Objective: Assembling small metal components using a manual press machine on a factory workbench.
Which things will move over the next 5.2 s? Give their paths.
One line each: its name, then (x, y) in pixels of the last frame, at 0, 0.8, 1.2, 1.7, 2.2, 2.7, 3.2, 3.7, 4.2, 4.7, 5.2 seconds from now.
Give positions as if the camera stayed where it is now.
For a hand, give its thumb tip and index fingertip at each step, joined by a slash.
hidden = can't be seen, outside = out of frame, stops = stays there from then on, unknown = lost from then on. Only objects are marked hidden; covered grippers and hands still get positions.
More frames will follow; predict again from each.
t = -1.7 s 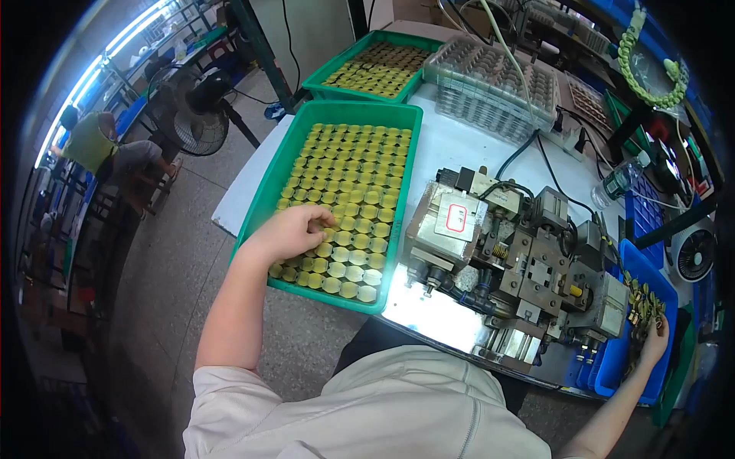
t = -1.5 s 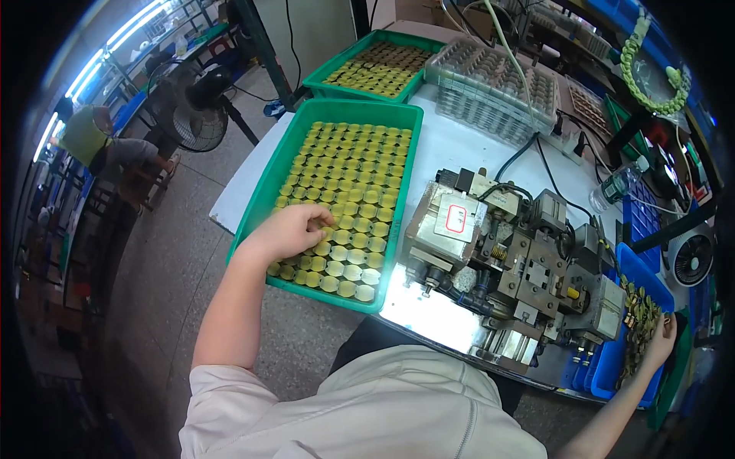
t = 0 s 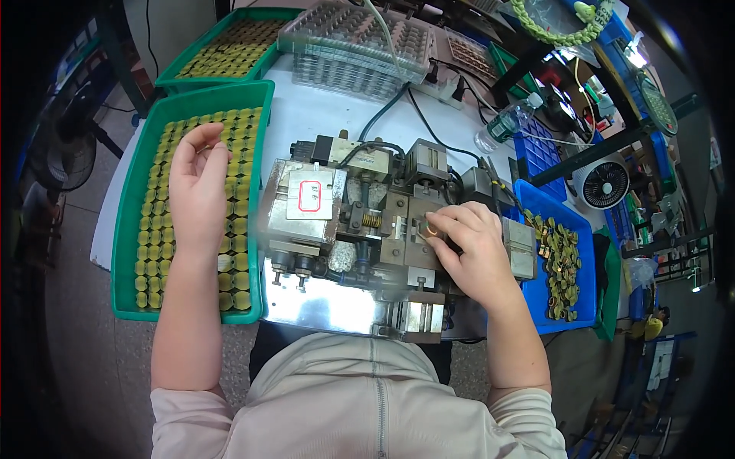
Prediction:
small brass cap: (428, 228) (426, 228) (426, 233) (360, 165) (172, 211) (188, 221) (190, 218) (189, 219) hidden hidden hidden
small brass cap: hidden hidden hidden hidden hidden hidden hidden (532, 227) (540, 227) (513, 214) (442, 227)
left hand: (221, 148)/(221, 128) (381, 194)/(398, 182) (417, 236)/(426, 221) (360, 181)/(372, 161) (173, 217)/(173, 201) (186, 238)/(191, 221) (184, 231)/(191, 220) (182, 228)/(189, 221) (173, 166)/(171, 149) (203, 119)/(199, 118) (219, 128)/(218, 120)
right hand: (438, 241)/(433, 219) (447, 253)/(430, 225) (574, 236)/(574, 215) (530, 238)/(534, 236) (528, 232)/(535, 236) (530, 236)/(536, 239) (530, 237)/(534, 233) (527, 236)/(529, 227) (543, 225)/(546, 216) (506, 226)/(506, 201) (446, 240)/(444, 216)

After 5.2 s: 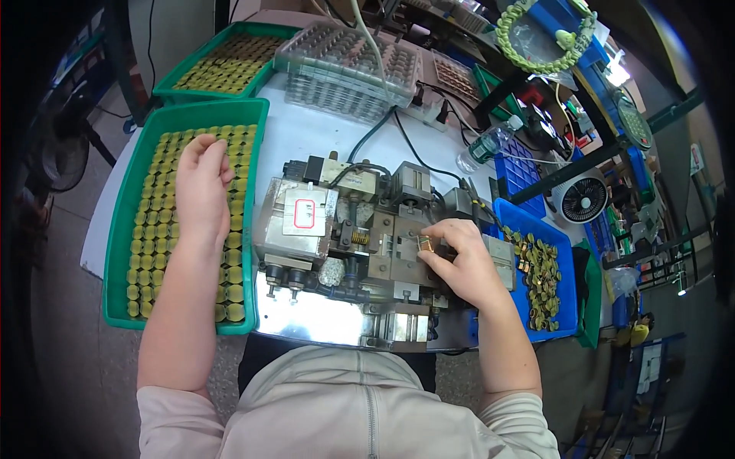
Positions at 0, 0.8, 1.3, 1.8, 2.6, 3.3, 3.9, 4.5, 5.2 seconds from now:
small brass cap: (425, 244) (415, 246) (415, 245) (411, 249) (409, 248) (416, 218) (170, 210) (186, 220) (184, 219)
small brass cap: hidden hidden hidden hidden hidden hidden (545, 227) (534, 239) (534, 239)
left hand: (219, 143)/(217, 135) (229, 145)/(228, 138) (231, 145)/(231, 138) (231, 146)/(231, 139) (398, 227)/(408, 213) (408, 231)/(417, 211) (171, 223)/(173, 205) (179, 235)/(184, 218) (176, 235)/(182, 219)
right hand: (429, 256)/(427, 234) (420, 257)/(418, 238) (419, 257)/(418, 240) (423, 259)/(416, 242) (435, 265)/(419, 244) (515, 244)/(520, 237) (548, 229)/(547, 224) (546, 244)/(543, 235) (542, 243)/(539, 234)

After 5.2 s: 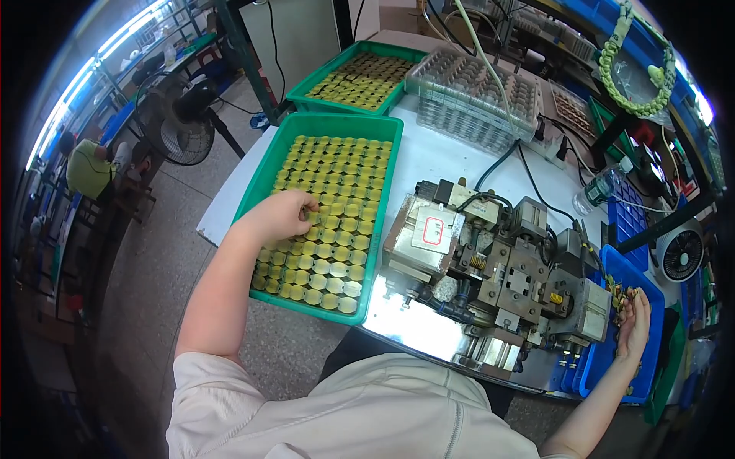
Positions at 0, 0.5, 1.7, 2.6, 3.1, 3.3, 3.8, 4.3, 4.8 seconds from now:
small brass cap: (632, 293) (632, 293) (648, 296) (537, 275) (528, 280) (526, 281) (524, 282) stops
left hand: (304, 227)/(312, 214) (306, 226)/(314, 215) (305, 215)/(310, 212) (325, 156)/(327, 143) (334, 155)/(335, 144) (334, 155)/(335, 144) (336, 158)/(339, 145) (338, 158)/(341, 147) (344, 156)/(347, 143)
right hand: (638, 298)/(637, 288) (638, 297)/(637, 288) (655, 300)/(652, 284) (539, 290)/(540, 266) (527, 291)/(529, 267) (530, 292)/(531, 269) (531, 292)/(529, 274) (530, 291)/(528, 273) (526, 298)/(520, 277)

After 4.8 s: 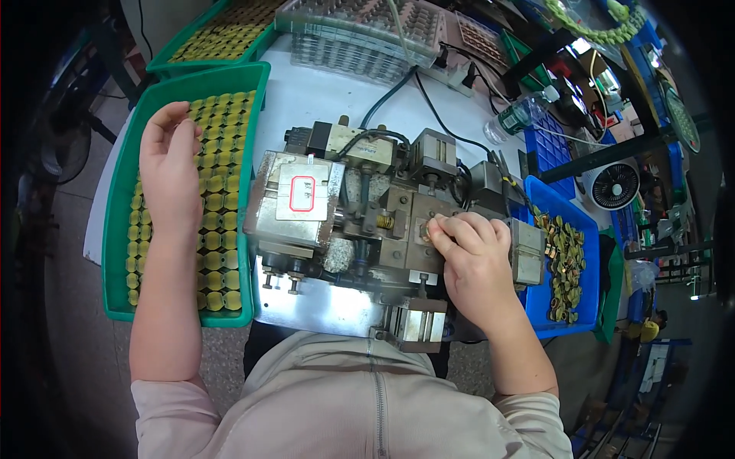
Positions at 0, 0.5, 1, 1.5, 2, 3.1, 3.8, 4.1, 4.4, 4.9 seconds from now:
small brass cap: (432, 229) (435, 233) (430, 192) (173, 168) (186, 186) (187, 177) hidden hidden hidden hidden
small brass cap: hidden hidden hidden (535, 211) (560, 214) (570, 214) (450, 216) (439, 222) (440, 226) (433, 232)
left hand: (189, 124)/(193, 106) (423, 233)/(436, 218) (419, 214)/(434, 190) (171, 174)/(176, 155) (175, 199)/(186, 181) (177, 184)/(187, 174) (217, 114)/(218, 96) (207, 112)/(211, 93) (211, 111)/(215, 93) (212, 113)/(218, 96)
right hand: (444, 249)/(432, 227) (554, 241)/(556, 206) (542, 224)/(542, 225) (543, 217)/(545, 218) (559, 213)/(560, 212) (577, 213)/(573, 210) (455, 217)/(456, 219) (444, 223)/(454, 223) (446, 234)/(453, 223) (450, 244)/(440, 219)

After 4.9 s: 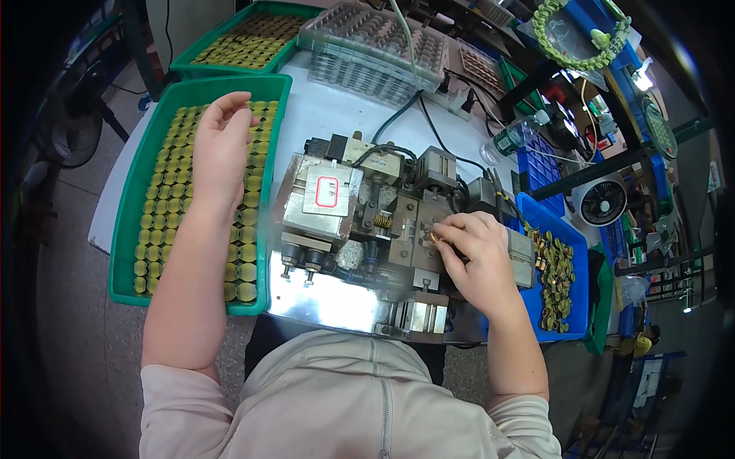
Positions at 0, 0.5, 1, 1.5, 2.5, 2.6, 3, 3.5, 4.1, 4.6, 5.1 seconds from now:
small brass cap: (434, 236) (430, 236) (428, 234) (429, 234) (187, 198) (167, 225) (169, 268) (171, 275) (175, 275) hidden hidden
small brass cap: hidden hidden hidden (524, 231) (553, 234) (556, 231) (565, 225) (561, 232) (565, 232) (569, 227) (522, 222)
left hand: (244, 113)/(250, 99) (280, 112)/(283, 88) (419, 239)/(428, 225) (422, 238)/(433, 224) (180, 208)/(191, 181) (167, 234)/(173, 208) (162, 279)/(170, 263) (168, 293)/(179, 282) (170, 279)/(174, 273) (224, 292)/(209, 295) (225, 287)/(206, 292)
right hand: (449, 248)/(441, 225) (452, 257)/(433, 233) (572, 224)/(568, 209) (520, 240)/(517, 239) (561, 227)/(555, 221) (564, 226)/(557, 220) (572, 227)/(565, 221) (570, 234)/(564, 228) (573, 234)/(569, 227) (573, 238)/(572, 220) (526, 235)/(528, 212)

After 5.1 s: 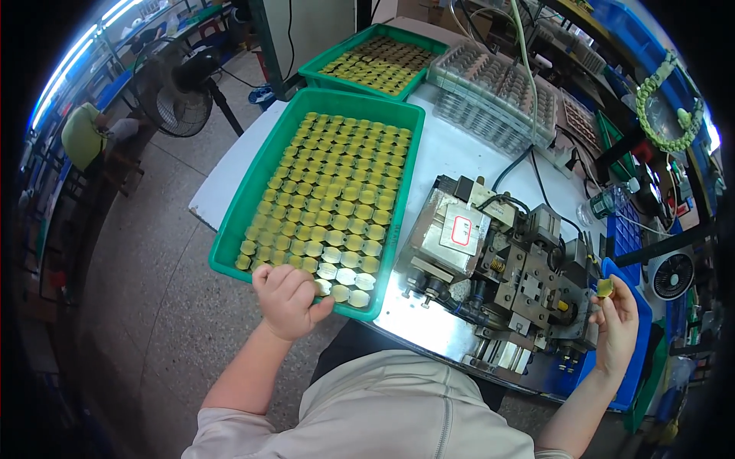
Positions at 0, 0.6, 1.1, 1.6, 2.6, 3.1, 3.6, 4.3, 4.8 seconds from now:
green plastic tray of arranged caps: (327, 199) (357, 186) stops
small brass cap: (604, 287) (541, 289) (541, 288) (531, 286) (517, 283) (513, 273) stops
left hand: (336, 293)/(315, 293) (291, 365)/(277, 355) outside outside outside unknown
right hand: (605, 299)/(610, 278) (545, 304)/(548, 282) (546, 300)/(548, 279) (536, 297)/(538, 279) (532, 306)/(527, 289) outside outside outside outside

